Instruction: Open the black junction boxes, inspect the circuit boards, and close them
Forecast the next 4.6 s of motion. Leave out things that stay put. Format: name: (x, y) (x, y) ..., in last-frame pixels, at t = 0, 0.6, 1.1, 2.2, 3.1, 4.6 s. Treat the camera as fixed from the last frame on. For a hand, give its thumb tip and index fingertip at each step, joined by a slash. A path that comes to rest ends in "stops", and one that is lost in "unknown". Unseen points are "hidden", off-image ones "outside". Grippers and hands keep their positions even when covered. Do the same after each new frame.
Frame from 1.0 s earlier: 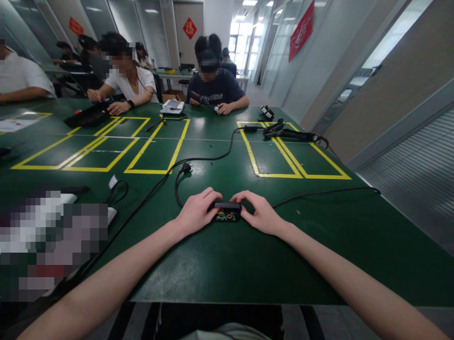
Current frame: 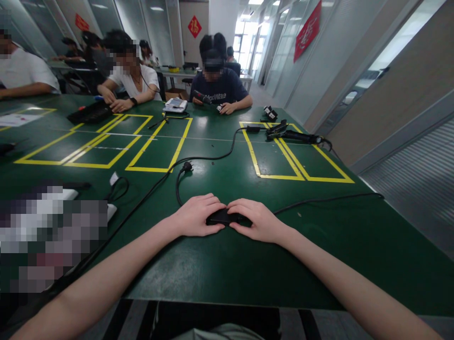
left hand: (221, 226)/(226, 213) (218, 218)/(226, 206) (217, 219)/(224, 208) (236, 228)/(231, 210) (226, 220)/(224, 211) (226, 216)/(222, 210)
right hand: (231, 225)/(226, 218) (227, 221)/(225, 207) (233, 224)/(229, 205) (235, 223)/(233, 216) (232, 221)/(227, 209) (232, 216)/(227, 209)

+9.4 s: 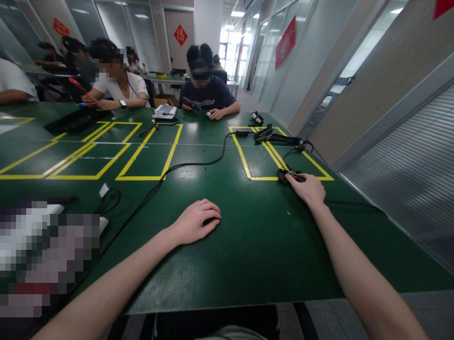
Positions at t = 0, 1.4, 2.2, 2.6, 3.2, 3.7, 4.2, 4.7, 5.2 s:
black junction box with power cable: (292, 178) (219, 227) (219, 211) stops
black junction box lid: (283, 176) (220, 206) (219, 193) stops
green circuit board with cables: (297, 177) (219, 222) (218, 205) (219, 204) (221, 203) (222, 209) (222, 209) stops
left hand: (219, 221)/(222, 223) (218, 229)/(222, 215) (207, 206)/(210, 206) (207, 206)/(211, 206) (205, 203)/(205, 204) (207, 206)/(206, 210) stops
right hand: (287, 176)/(294, 177) (224, 228)/(218, 218) (225, 209)/(220, 201) (225, 209)/(219, 201) (234, 202)/(231, 203) (236, 207)/(234, 210) (235, 208)/(233, 209) (234, 211)/(231, 212) (233, 209)/(233, 215)

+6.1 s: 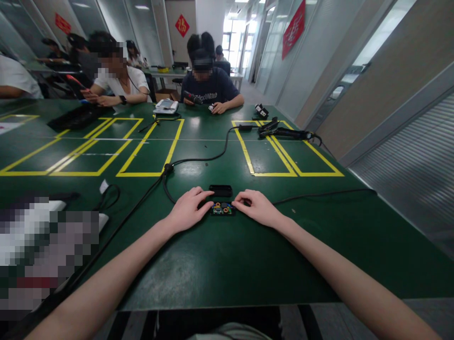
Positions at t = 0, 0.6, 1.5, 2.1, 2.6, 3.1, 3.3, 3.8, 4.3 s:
black junction box lid: (221, 190) (224, 195) (225, 207) (223, 208) (224, 209) (221, 207) (222, 211) stops
left hand: (211, 202)/(214, 196) (212, 203)/(217, 203) (216, 219)/(217, 207) (216, 218)/(220, 206) (221, 217)/(220, 207) (223, 211)/(215, 214) (224, 218)/(216, 211) (223, 216)/(218, 212) (225, 221)/(219, 211)
right hand: (232, 203)/(236, 208) (232, 200)/(230, 191) (233, 218)/(238, 211) (229, 219)/(223, 208) (226, 217)/(222, 207) (229, 214)/(221, 203) (227, 220)/(220, 205) (228, 219)/(223, 210) (229, 227)/(218, 214)

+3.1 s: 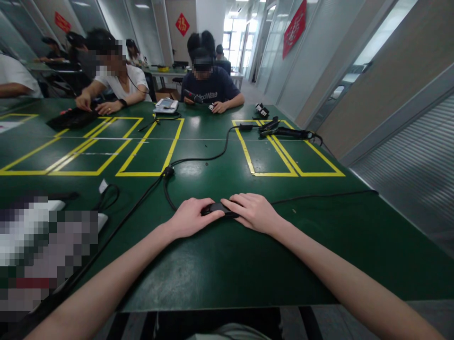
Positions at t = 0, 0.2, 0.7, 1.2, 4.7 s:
black junction box with power cable: (221, 211) (222, 214) (220, 214) (221, 217) (304, 173)
black junction box lid: (221, 208) (222, 211) (220, 211) (220, 213) (302, 171)
left hand: (224, 212)/(215, 214) (224, 218)/(216, 211) (223, 217)/(218, 212) (225, 221)/(219, 212) (215, 210)/(216, 211)
right hand: (229, 215)/(221, 203) (227, 221)/(221, 205) (228, 219)/(223, 210) (229, 227)/(218, 214) (304, 176)/(308, 176)

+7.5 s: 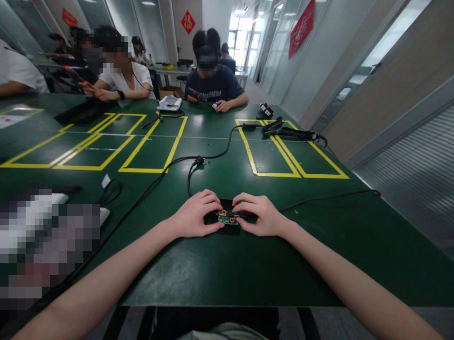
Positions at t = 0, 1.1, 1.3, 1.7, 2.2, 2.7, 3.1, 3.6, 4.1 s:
black junction box lid: (226, 204) (226, 201) (226, 201) (225, 199) (224, 194) stops
green circuit board with cables: (228, 217) (226, 217) (226, 216) (225, 213) (225, 208) (225, 209) (225, 207) (225, 200) (226, 212)
left hand: (223, 225)/(223, 215) (228, 238)/(229, 210) (225, 228)/(227, 211) (224, 219)/(225, 209) (211, 205)/(218, 199) (213, 207)/(218, 203) (212, 207)/(214, 203) (210, 200)/(209, 203) (212, 209)/(206, 217)
right hand: (237, 219)/(234, 217) (232, 225)/(231, 217) (231, 225)/(227, 213) (231, 219)/(225, 211) (235, 210)/(230, 198) (236, 218)/(228, 201) (241, 211)/(238, 202) (245, 200)/(242, 204) (243, 208)/(246, 215)

